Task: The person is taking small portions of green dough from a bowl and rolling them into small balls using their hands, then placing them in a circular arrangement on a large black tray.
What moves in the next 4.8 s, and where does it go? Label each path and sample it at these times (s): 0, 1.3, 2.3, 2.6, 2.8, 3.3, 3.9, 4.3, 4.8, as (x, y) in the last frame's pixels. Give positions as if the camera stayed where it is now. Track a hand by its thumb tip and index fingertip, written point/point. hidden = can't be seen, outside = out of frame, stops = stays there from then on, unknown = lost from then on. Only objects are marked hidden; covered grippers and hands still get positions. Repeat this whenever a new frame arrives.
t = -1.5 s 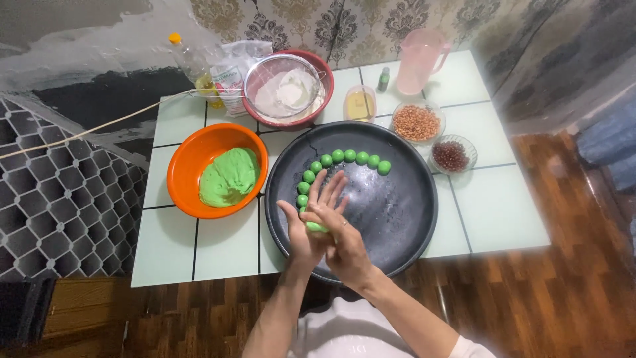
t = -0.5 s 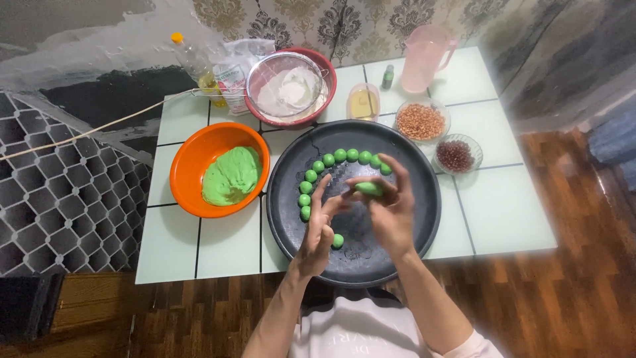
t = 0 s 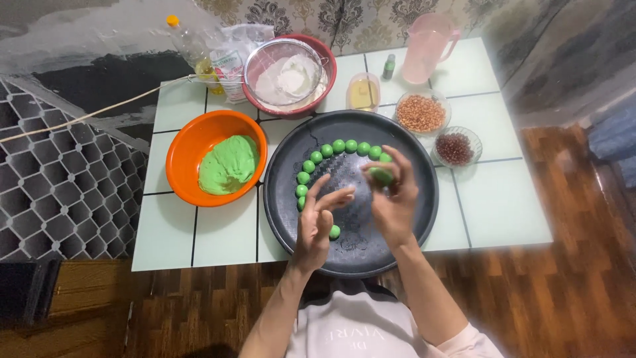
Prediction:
small piece of green dough: (381, 175) (345, 207) (319, 193) (322, 196) (323, 201) (324, 212) (327, 228) (316, 219) (305, 209)
left hand: (334, 217)/(328, 175) (342, 197)/(343, 202) (310, 178)/(325, 193) (316, 181)/(334, 190) (340, 208)/(352, 203) (324, 185)/(311, 160) (321, 188)/(306, 160) (328, 208)/(336, 173) (320, 191)/(326, 164)
right hand: (361, 176)/(386, 144) (361, 196)/(355, 186) (360, 197)/(355, 187) (361, 194)/(363, 180) (347, 189)/(369, 169) (338, 195)/(346, 171) (345, 182)/(355, 150) (297, 180)/(306, 145) (323, 201)/(340, 161)

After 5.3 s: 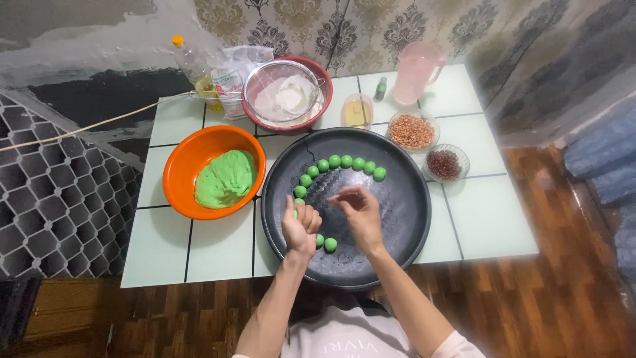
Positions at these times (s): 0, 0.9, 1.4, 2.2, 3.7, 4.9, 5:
small piece of green dough: (295, 213) (349, 221) (334, 219) (310, 214) (321, 240) (361, 201) (366, 201)
left hand: (281, 196)/(298, 223) (333, 198)/(338, 189) (343, 218)/(323, 185) (294, 197)/(310, 205) (303, 188)/(305, 162) (329, 203)/(331, 201) (325, 207)/(327, 209)
right hand: (331, 199)/(342, 188) (347, 203)/(360, 181) (346, 187)/(342, 159) (376, 180)/(359, 170) (319, 247)/(329, 199) (361, 202)/(367, 184) (371, 198)/(367, 187)

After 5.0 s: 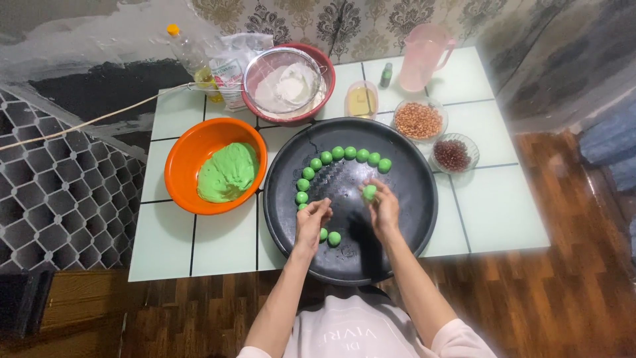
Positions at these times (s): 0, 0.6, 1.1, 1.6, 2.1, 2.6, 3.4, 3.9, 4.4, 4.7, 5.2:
small piece of green dough: (370, 192) (359, 204) (340, 238) (333, 227) (334, 203) (338, 201) (334, 211) (308, 202) (305, 213) (328, 210) (358, 206)
left hand: (328, 199)/(329, 201) (338, 219)/(335, 206) (336, 204)/(330, 188) (319, 195)/(311, 164) (331, 196)/(345, 193) (329, 186)/(351, 193) (354, 216)/(347, 193) (293, 188)/(317, 198) (292, 193)/(310, 215) (333, 207)/(331, 194) (338, 209)/(341, 206)
right hand: (374, 189)/(371, 178) (356, 213)/(363, 193) (339, 228)/(345, 194) (339, 224)/(352, 188) (374, 166)/(376, 151) (337, 204)/(348, 179) (351, 198)/(352, 182) (349, 203)/(348, 190) (339, 205)/(339, 194) (335, 207)/(345, 186) (361, 211)/(366, 181)

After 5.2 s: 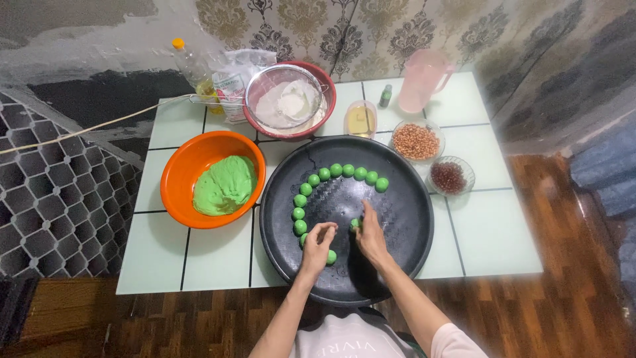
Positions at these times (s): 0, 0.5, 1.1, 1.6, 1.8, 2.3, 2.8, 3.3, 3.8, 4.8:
small piece of green dough: (355, 225) (353, 223) (353, 223) (353, 223) (353, 223) (353, 223) (353, 223) (363, 204) (310, 227) (327, 231)
left hand: (334, 228)/(338, 225) (340, 228)/(343, 218) (337, 224)/(343, 221) (294, 157)/(321, 155) (285, 156)/(324, 147) (280, 175)/(317, 157) (253, 187)/(280, 168) (268, 193)/(293, 177) (286, 194)/(316, 177) (290, 198)/(332, 176)
right hand: (357, 229)/(364, 200) (370, 159)/(365, 134) (351, 126)/(358, 115) (339, 172)/(325, 165) (325, 202)/(312, 181) (304, 245)/(297, 211) (337, 230)/(330, 206) (357, 209)/(363, 191) (344, 219)/(349, 192) (341, 176)/(341, 159)

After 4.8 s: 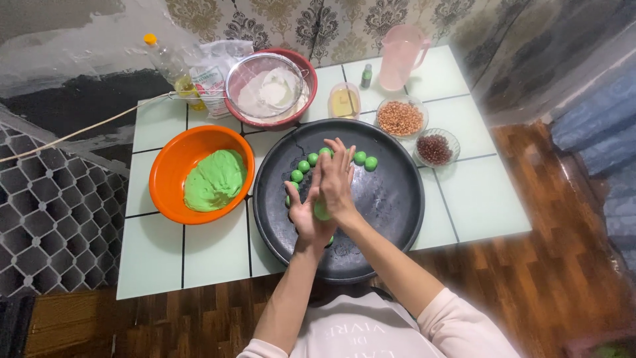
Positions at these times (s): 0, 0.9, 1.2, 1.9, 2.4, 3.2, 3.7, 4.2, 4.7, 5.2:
small piece of green dough: (321, 210) (328, 211) (337, 199) (331, 187) (327, 229) (319, 242) (313, 231) (310, 249) (325, 238) (321, 219)
left hand: (281, 181)/(320, 156) (285, 184)/(323, 161) (341, 208)/(340, 182) (282, 187)/(305, 173) (284, 193)/(329, 168) (282, 203)/(321, 177) (267, 200)/(314, 175) (268, 209)/(305, 180) (266, 200)/(302, 173) (269, 182)/(300, 158)
right hand: (329, 155)/(328, 139) (337, 158)/(324, 148) (361, 163)/(356, 154) (329, 193)/(331, 174) (331, 183)/(336, 159) (305, 196)/(310, 168) (310, 182)/(311, 162) (297, 188)/(288, 173) (323, 187)/(315, 174) (324, 220)/(325, 207)

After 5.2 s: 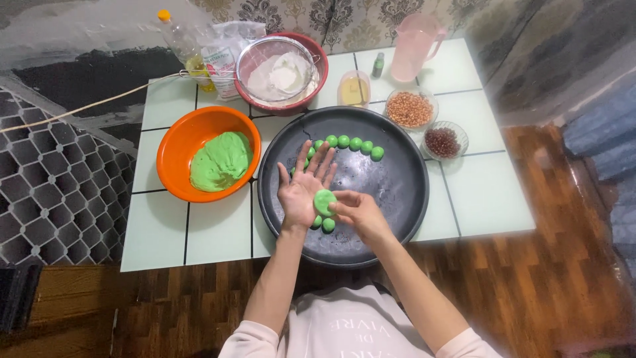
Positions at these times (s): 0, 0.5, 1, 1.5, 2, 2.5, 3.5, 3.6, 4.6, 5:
small piece of green dough: (325, 203) (320, 206) (324, 226) (319, 226) (314, 210) (316, 212) (331, 214) (329, 210) (316, 195) (327, 222)
left hand: (275, 162)/(307, 140) (277, 178)/(327, 152) (286, 184)/(334, 166) (278, 178)/(323, 159) (267, 179)/(314, 150) (274, 174)/(319, 146) (297, 163)/(344, 141) (294, 167)/(338, 144) (274, 170)/(321, 148) (280, 184)/(338, 158)
right hand: (328, 204)/(329, 192) (345, 176)/(346, 155) (308, 179)/(315, 155) (301, 187)/(312, 153) (313, 163)/(311, 137) (305, 167)/(321, 129) (336, 166)/(331, 146) (345, 162)/(334, 142) (312, 208)/(309, 195) (327, 164)/(339, 137)

